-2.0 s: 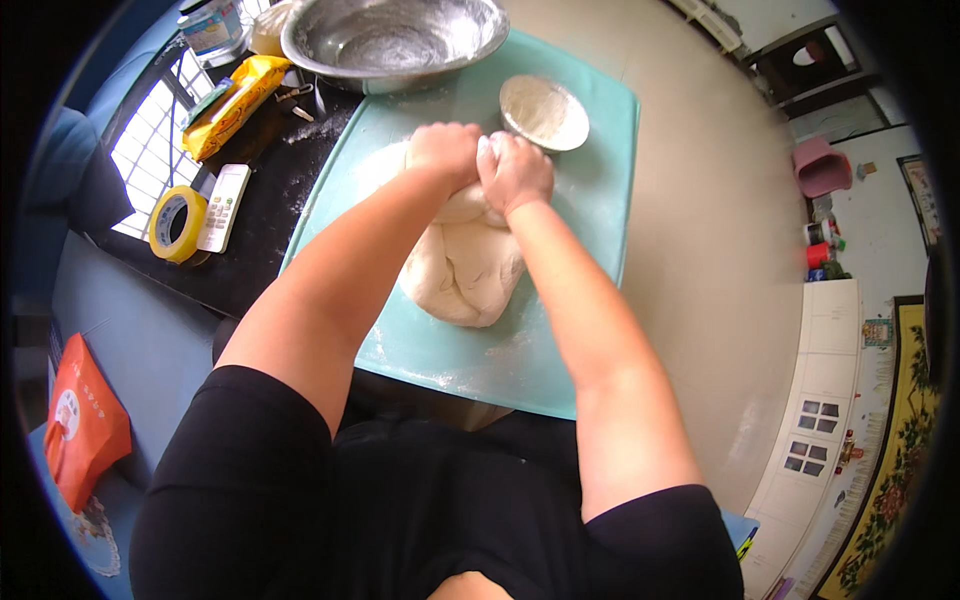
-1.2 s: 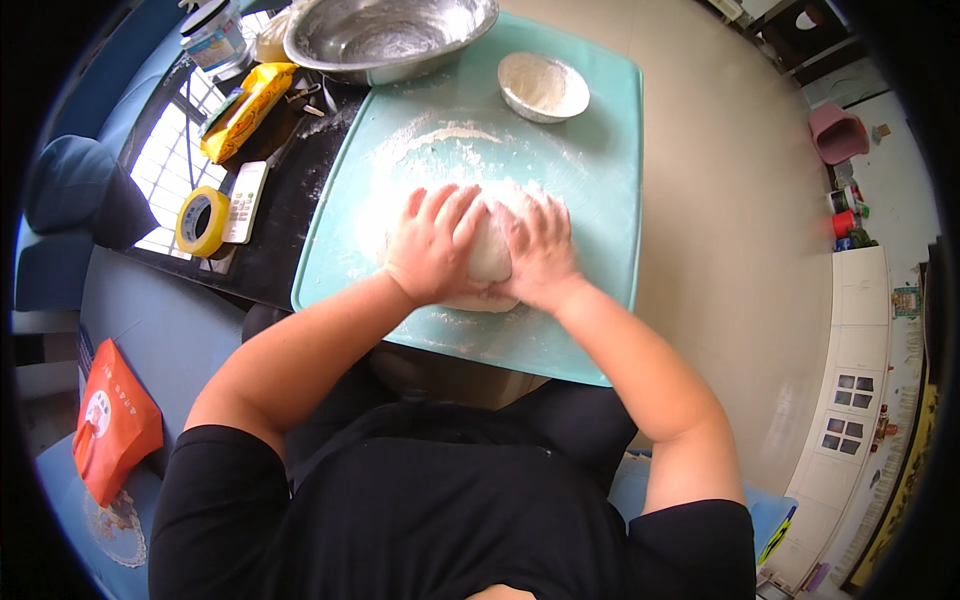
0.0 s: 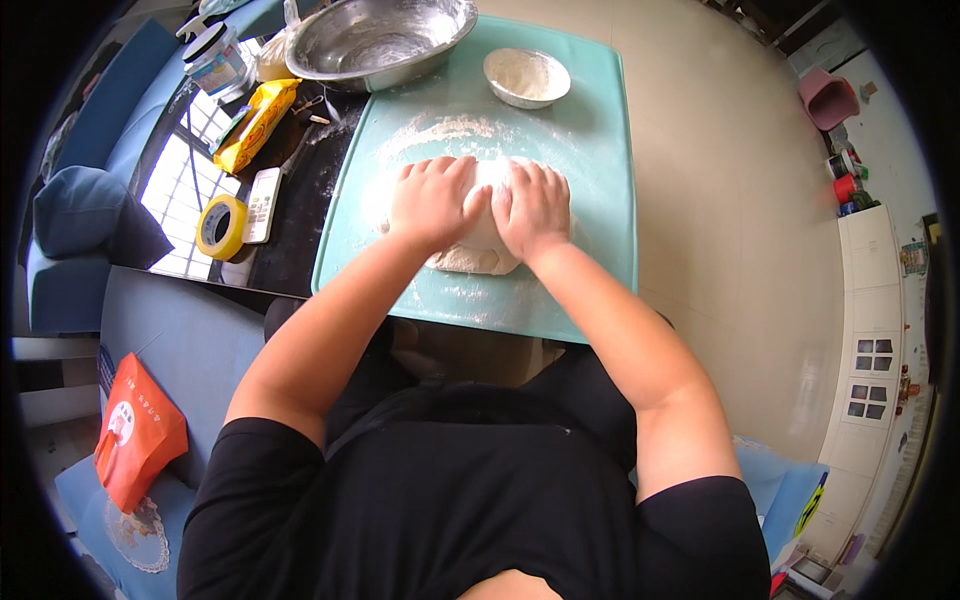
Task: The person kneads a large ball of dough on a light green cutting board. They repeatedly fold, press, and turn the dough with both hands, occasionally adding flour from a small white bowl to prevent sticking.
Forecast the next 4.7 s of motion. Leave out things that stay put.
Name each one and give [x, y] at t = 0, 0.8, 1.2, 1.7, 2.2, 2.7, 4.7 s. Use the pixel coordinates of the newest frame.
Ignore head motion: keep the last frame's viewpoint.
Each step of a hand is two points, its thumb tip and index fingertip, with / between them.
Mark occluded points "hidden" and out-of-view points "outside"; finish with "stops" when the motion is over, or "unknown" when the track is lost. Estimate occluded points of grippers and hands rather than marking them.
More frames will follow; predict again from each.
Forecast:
large white dough: [477, 219] [473, 186] [474, 194] [465, 242] [471, 188] [475, 181] [472, 170]
left hand: [485, 190]/[470, 160] [483, 124]/[469, 118] [476, 128]/[455, 128] [470, 250]/[462, 203] [478, 151]/[474, 133] [480, 117]/[467, 124] [493, 126]/[487, 113]
right hand: [497, 196]/[507, 163] [501, 124]/[505, 119] [501, 131]/[511, 131] [477, 253]/[487, 207] [487, 154]/[494, 142] [496, 118]/[499, 124] [494, 124]/[501, 115]

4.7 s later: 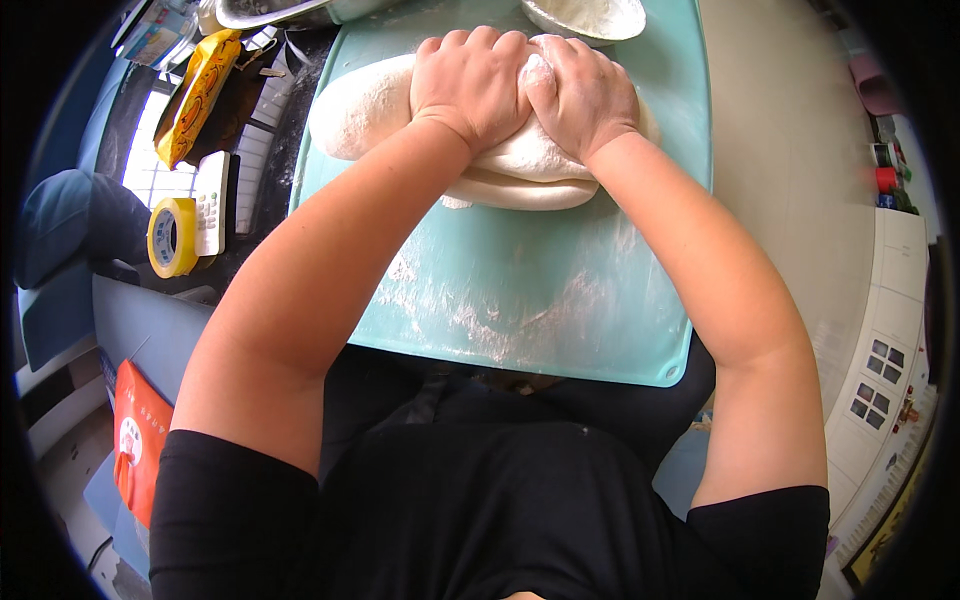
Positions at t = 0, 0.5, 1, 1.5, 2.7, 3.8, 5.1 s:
large white dough: [495, 132] [497, 122] [480, 236] [469, 164] [477, 191] [488, 200] [496, 192]
left hand: [529, 69]/[519, 46] [526, 61]/[509, 42] [505, 254]/[501, 188] [523, 150]/[511, 102] [460, 182]/[426, 170] [551, 150]/[521, 156] [529, 195]/[514, 190]
right hand: [531, 67]/[541, 51] [530, 59]/[552, 56] [510, 266]/[531, 195] [527, 161]/[545, 102] [513, 222]/[520, 206] [454, 268]/[461, 247] [456, 293]/[444, 268]

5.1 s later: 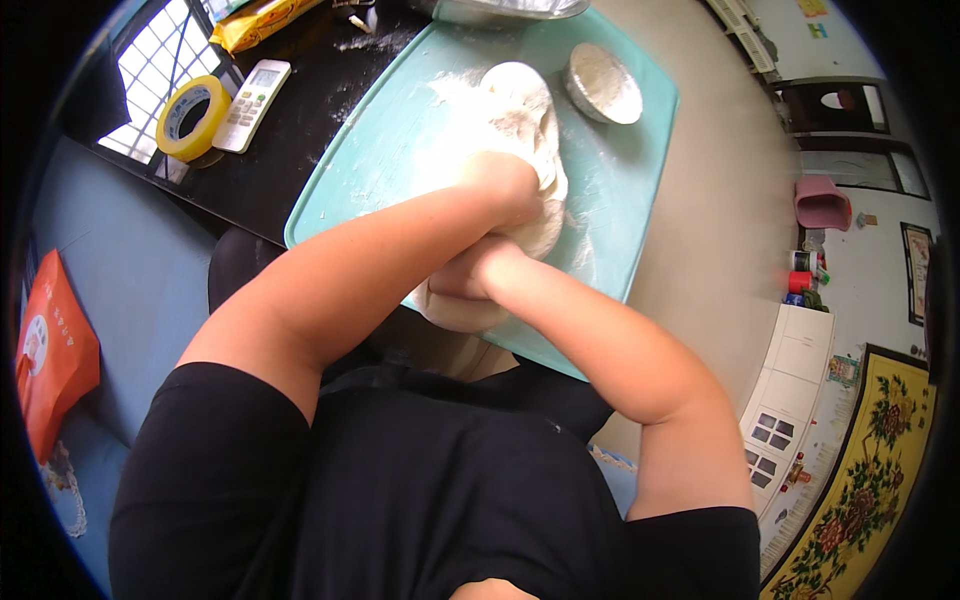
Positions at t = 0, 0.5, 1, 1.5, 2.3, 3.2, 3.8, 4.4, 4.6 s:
large white dough: [498, 195] [492, 194] [489, 204] [497, 188] [498, 186] [487, 194] [490, 202] [485, 186] [487, 178]
left hand: [525, 205]/[509, 199] [479, 223]/[468, 224] [470, 250]/[466, 248] [456, 255]/[453, 240] [467, 275]/[463, 251] [465, 285]/[456, 262] [464, 266]/[458, 244] [460, 288]/[461, 260] [466, 279]/[466, 253]
right hand: [438, 266]/[428, 245] [532, 200]/[534, 216] [495, 180]/[506, 194] [523, 140]/[530, 149] [492, 64]/[511, 56] [491, 54]/[507, 61] [492, 131]/[523, 122] [483, 81]/[500, 72] [494, 61]/[505, 70]

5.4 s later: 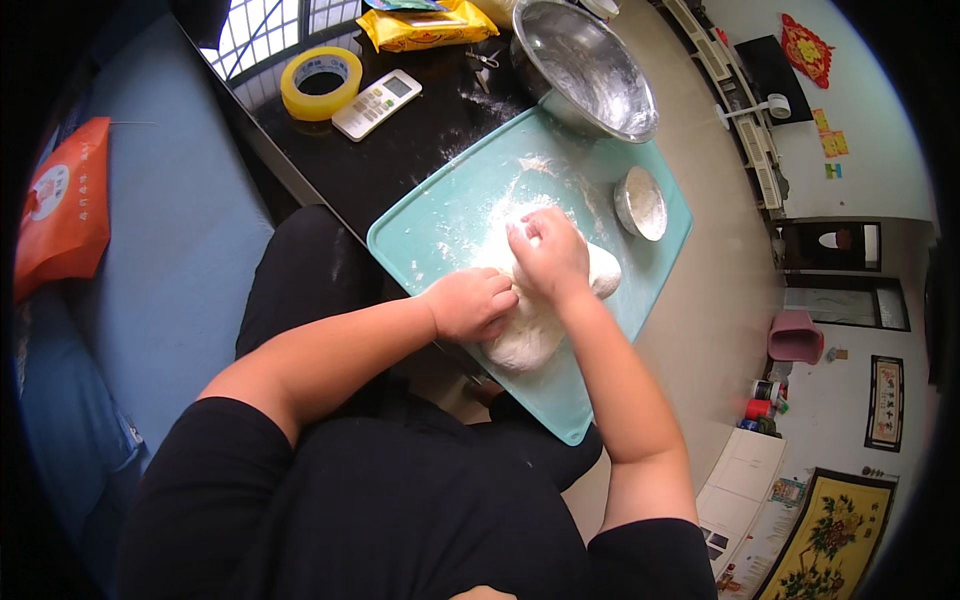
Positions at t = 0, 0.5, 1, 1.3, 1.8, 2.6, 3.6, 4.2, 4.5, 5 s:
large white dough: [533, 291] [536, 258] [542, 257] [535, 282] [534, 266] [543, 274] [536, 249] [557, 285] [550, 278] [523, 250]
left hand: [496, 325]/[501, 307] [497, 335]/[514, 309] [509, 318]/[514, 298] [505, 320]/[508, 301] [497, 322]/[509, 303] [505, 320]/[511, 300] [507, 313]/[517, 292] [527, 282]/[527, 273] [549, 254]/[547, 227] [543, 178]/[522, 167]
right hand: [511, 231]/[524, 230] [534, 177]/[544, 169] [547, 160]/[560, 170] [542, 251]/[560, 260] [517, 196]/[533, 187] [525, 259]/[541, 258] [537, 156]/[543, 170] [488, 300]/[505, 281] [589, 255]/[594, 247] [592, 199]/[588, 204]

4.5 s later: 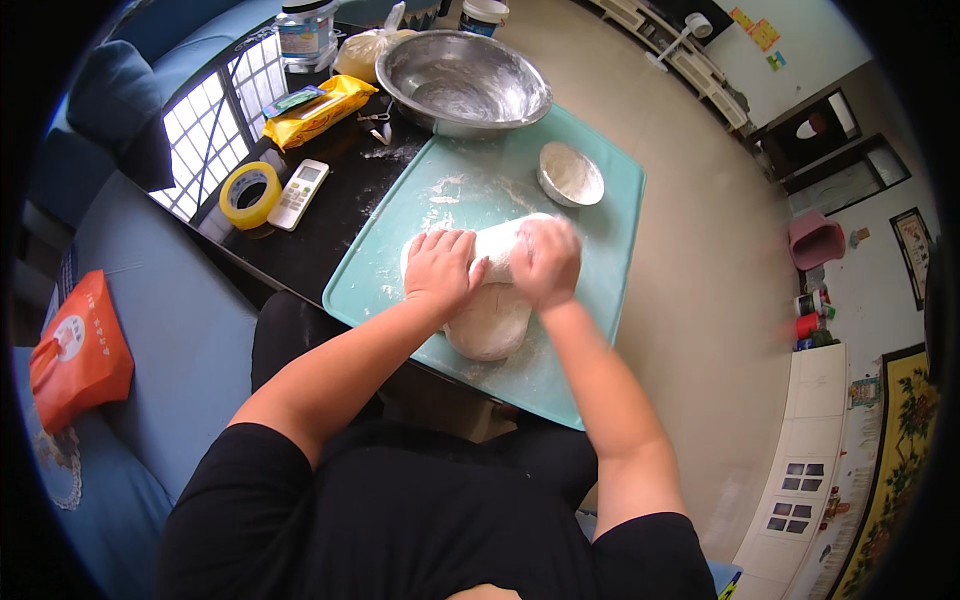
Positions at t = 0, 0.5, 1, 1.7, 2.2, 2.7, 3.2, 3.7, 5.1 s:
large white dough: [489, 279] [469, 265] [475, 255] [485, 293] [498, 255] [490, 283] [490, 293] [498, 249] [503, 256]
left hand: [481, 259]/[471, 237] [459, 196]/[441, 194] [467, 178]/[449, 185] [503, 284]/[508, 248] [527, 212]/[518, 198] [508, 232]/[491, 224] [495, 292]/[497, 250] [518, 210]/[510, 196] [519, 232]/[516, 209]
right hand: [513, 244]/[516, 235] [515, 193]/[516, 200] [520, 196]/[529, 209] [510, 280]/[525, 252] [532, 208]/[532, 208] [513, 226]/[529, 225] [489, 293]/[510, 259] [520, 208]/[524, 202] [518, 228]/[526, 215]

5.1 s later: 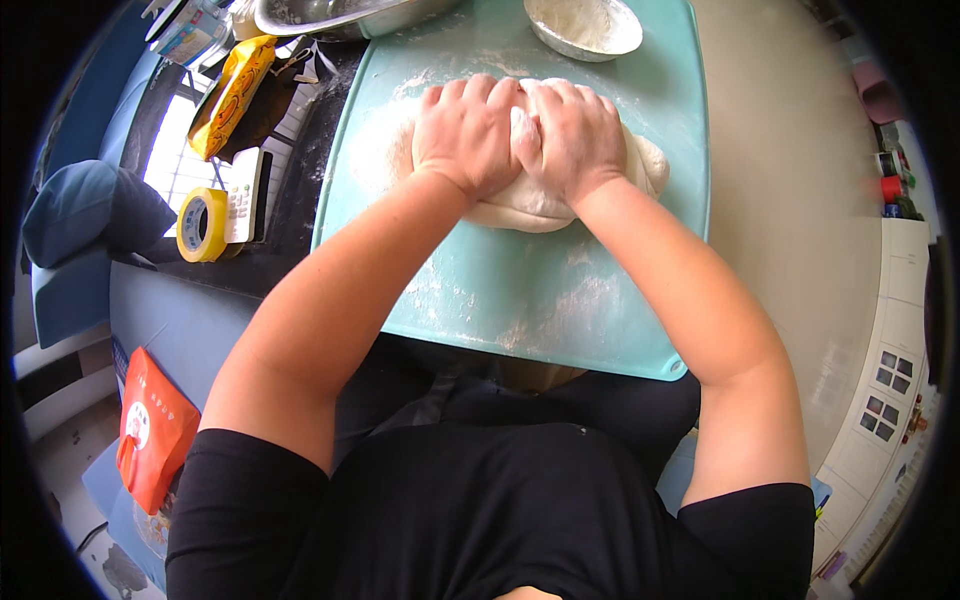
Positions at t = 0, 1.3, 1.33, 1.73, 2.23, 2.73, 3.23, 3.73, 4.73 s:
large white dough: [514, 159] [506, 195] [507, 188] [509, 135] [487, 133] [490, 117] [476, 180] [501, 195] [503, 158]
left hand: [527, 118]/[513, 86] [522, 180]/[504, 124] [523, 167]/[505, 116] [521, 73]/[498, 71] [379, 137]/[351, 110] [469, 238]/[426, 192] [482, 312]/[463, 256] [502, 172]/[451, 139] [509, 113]/[489, 96]
right hand: [521, 114]/[530, 90] [518, 189]/[528, 132] [519, 177]/[529, 123] [522, 63]/[535, 72] [529, 193]/[547, 99] [530, 126]/[551, 112] [531, 178]/[503, 180] [566, 215]/[555, 219] [510, 201]/[534, 201]

